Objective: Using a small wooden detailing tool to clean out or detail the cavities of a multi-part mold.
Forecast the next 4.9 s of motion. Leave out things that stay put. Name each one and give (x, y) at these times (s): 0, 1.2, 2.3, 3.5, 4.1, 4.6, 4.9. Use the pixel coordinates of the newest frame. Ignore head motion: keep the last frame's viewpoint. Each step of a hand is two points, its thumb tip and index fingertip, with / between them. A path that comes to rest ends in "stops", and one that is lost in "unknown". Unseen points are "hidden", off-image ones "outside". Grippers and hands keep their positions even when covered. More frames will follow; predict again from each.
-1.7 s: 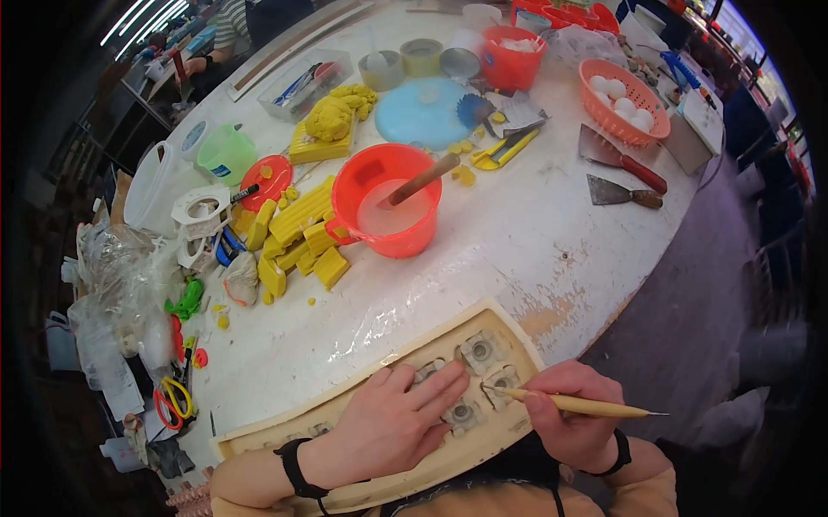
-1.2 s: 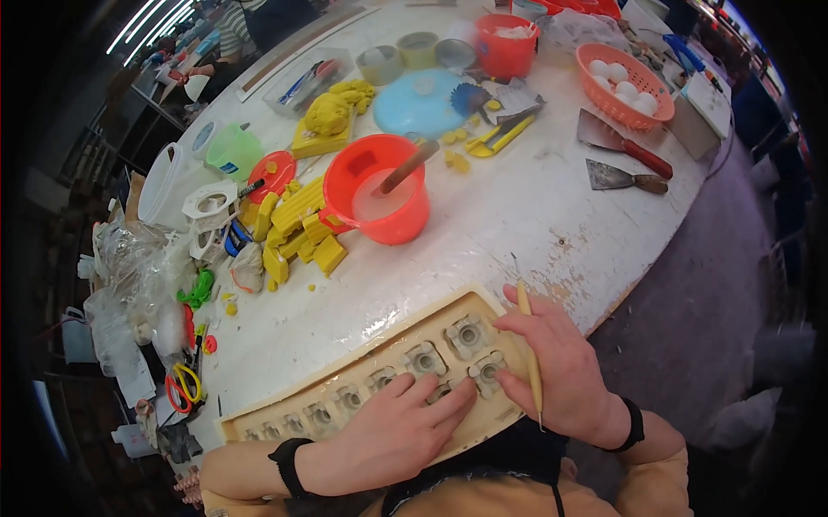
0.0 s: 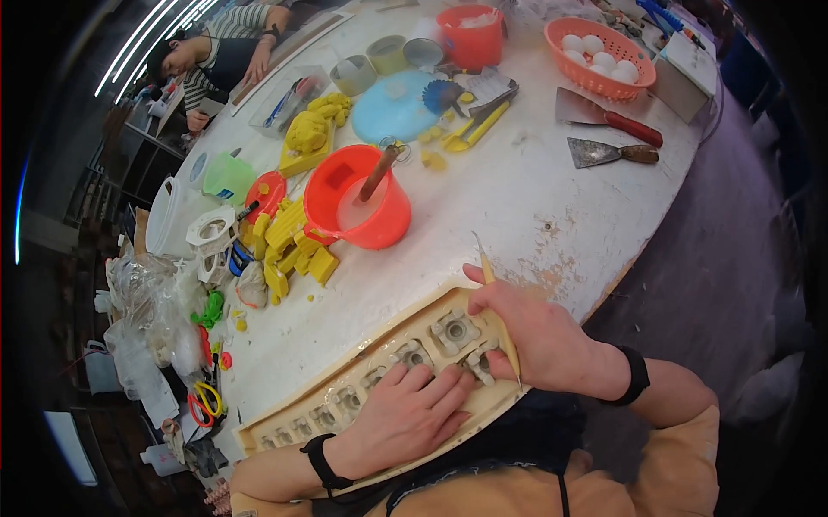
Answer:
wooden detailing tool: (499, 314) (497, 314) (520, 295) (531, 445) (513, 427) (503, 425) (511, 427)
left hand: (461, 415)/(465, 387) (450, 410)/(462, 385) (459, 400)/(469, 378) (441, 409)/(465, 383) (436, 411)/(463, 382) (442, 408)/(464, 383) (434, 410)/(463, 382)
right hand: (495, 351)/(481, 309) (489, 357)/(477, 309) (506, 344)/(503, 294) (492, 434)/(499, 412) (488, 418)/(490, 404) stops

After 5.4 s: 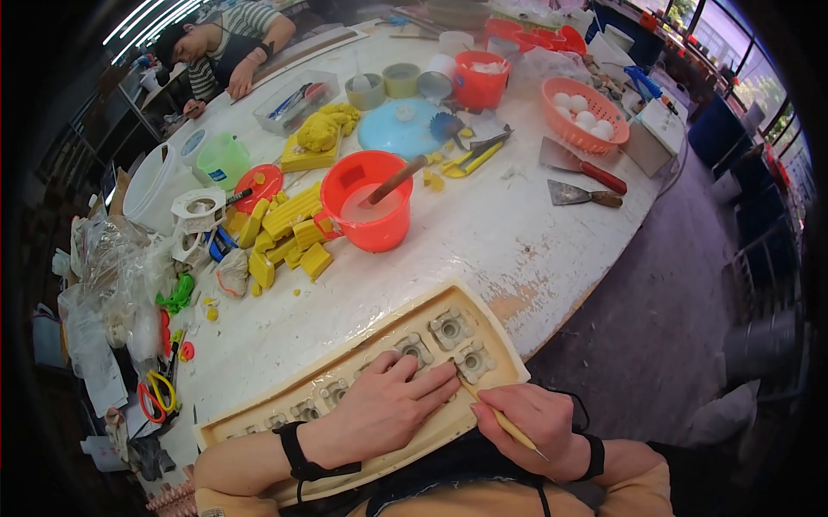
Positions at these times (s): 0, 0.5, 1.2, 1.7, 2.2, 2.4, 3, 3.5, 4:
wooden detailing tool: (505, 421) (528, 414) (519, 420) (507, 435) (560, 410) (582, 368) (506, 340) (506, 333) (502, 334)
left hand: (424, 409)/(453, 381) (424, 411)/(453, 386) (424, 413)/(453, 387) (425, 413)/(452, 387) (421, 417)/(452, 382) (434, 419)/(463, 375) (456, 418)/(465, 391) stops
right hand: (478, 406)/(487, 395) (492, 402)/(500, 393) (489, 413)/(494, 396) (481, 418)/(485, 406) (527, 399)/(532, 389) (549, 356)/(553, 343) (492, 358)/(499, 321) (492, 354)/(496, 320) (487, 359)/(495, 322)

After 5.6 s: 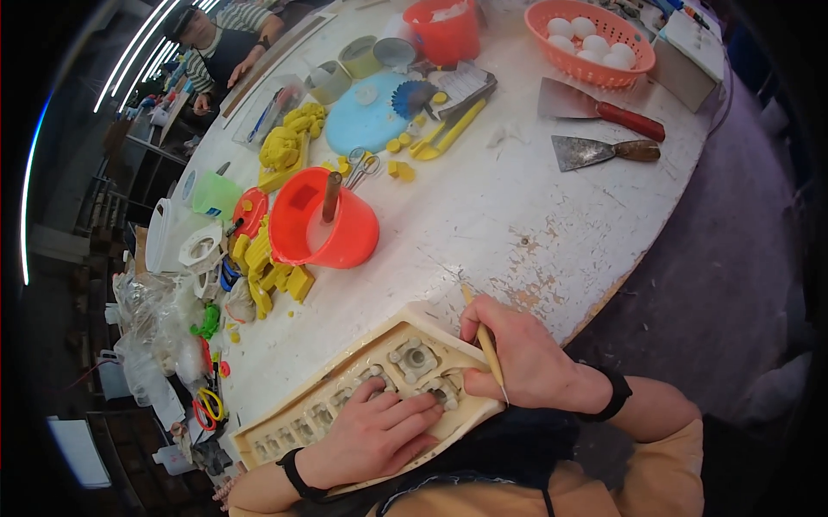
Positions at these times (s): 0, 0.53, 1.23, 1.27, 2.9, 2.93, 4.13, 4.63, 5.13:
wooden detailing tool: (484, 340) (550, 406) (504, 451) (502, 451) (493, 447) (498, 452) (438, 380) (446, 371) (467, 399)
left hand: (430, 440)/(440, 412) (434, 440)/(442, 411) (437, 443)/(439, 421) (437, 443)/(439, 422) (436, 444)/(442, 419) (434, 446)/(442, 419) (427, 481)/(407, 443) (421, 475)/(408, 442) (421, 472)/(409, 439)
right hand: (466, 375)/(474, 334) (527, 422)/(498, 358) (468, 428)/(478, 414) (468, 429)/(477, 414) (493, 438)/(470, 427) (494, 438)/(470, 428) (438, 411)/(414, 389) (449, 401)/(426, 381) (447, 408)/(423, 401)

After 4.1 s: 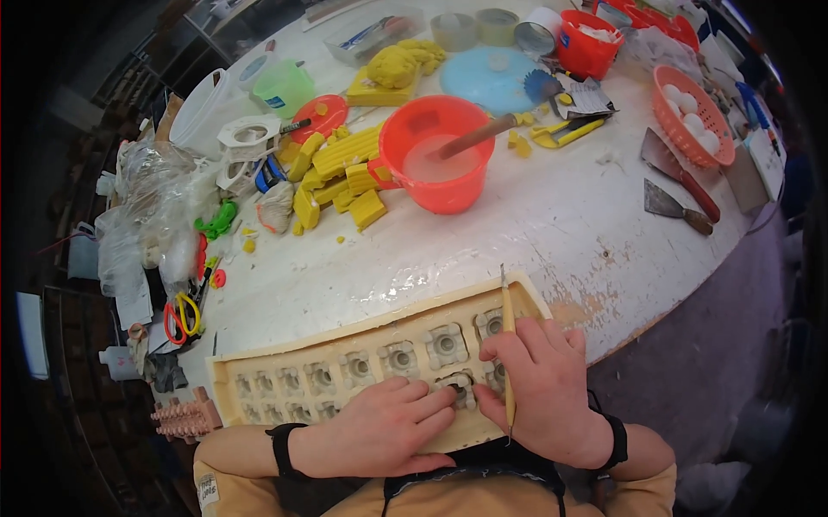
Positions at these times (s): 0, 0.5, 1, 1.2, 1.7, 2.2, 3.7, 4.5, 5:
wooden detailing tool: (508, 355) (515, 349) (556, 378) (511, 388) (497, 409) (509, 393) (537, 377) (612, 318) (607, 288)
left hand: (452, 461)/(444, 416) (445, 453)/(444, 415) (445, 449)/(445, 412) (445, 450)/(446, 412) (408, 472)/(418, 424) (414, 446)/(444, 400) (388, 425)/(391, 413) (470, 376)/(469, 359) (475, 405)/(478, 379)
right hand: (491, 388)/(488, 359) (500, 381)/(497, 353) (523, 385)/(516, 372) (502, 399)/(484, 387) (487, 420)/(471, 408) (496, 403)/(486, 393) (512, 392)/(510, 379) (609, 290)/(593, 288) (605, 264)/(589, 265)

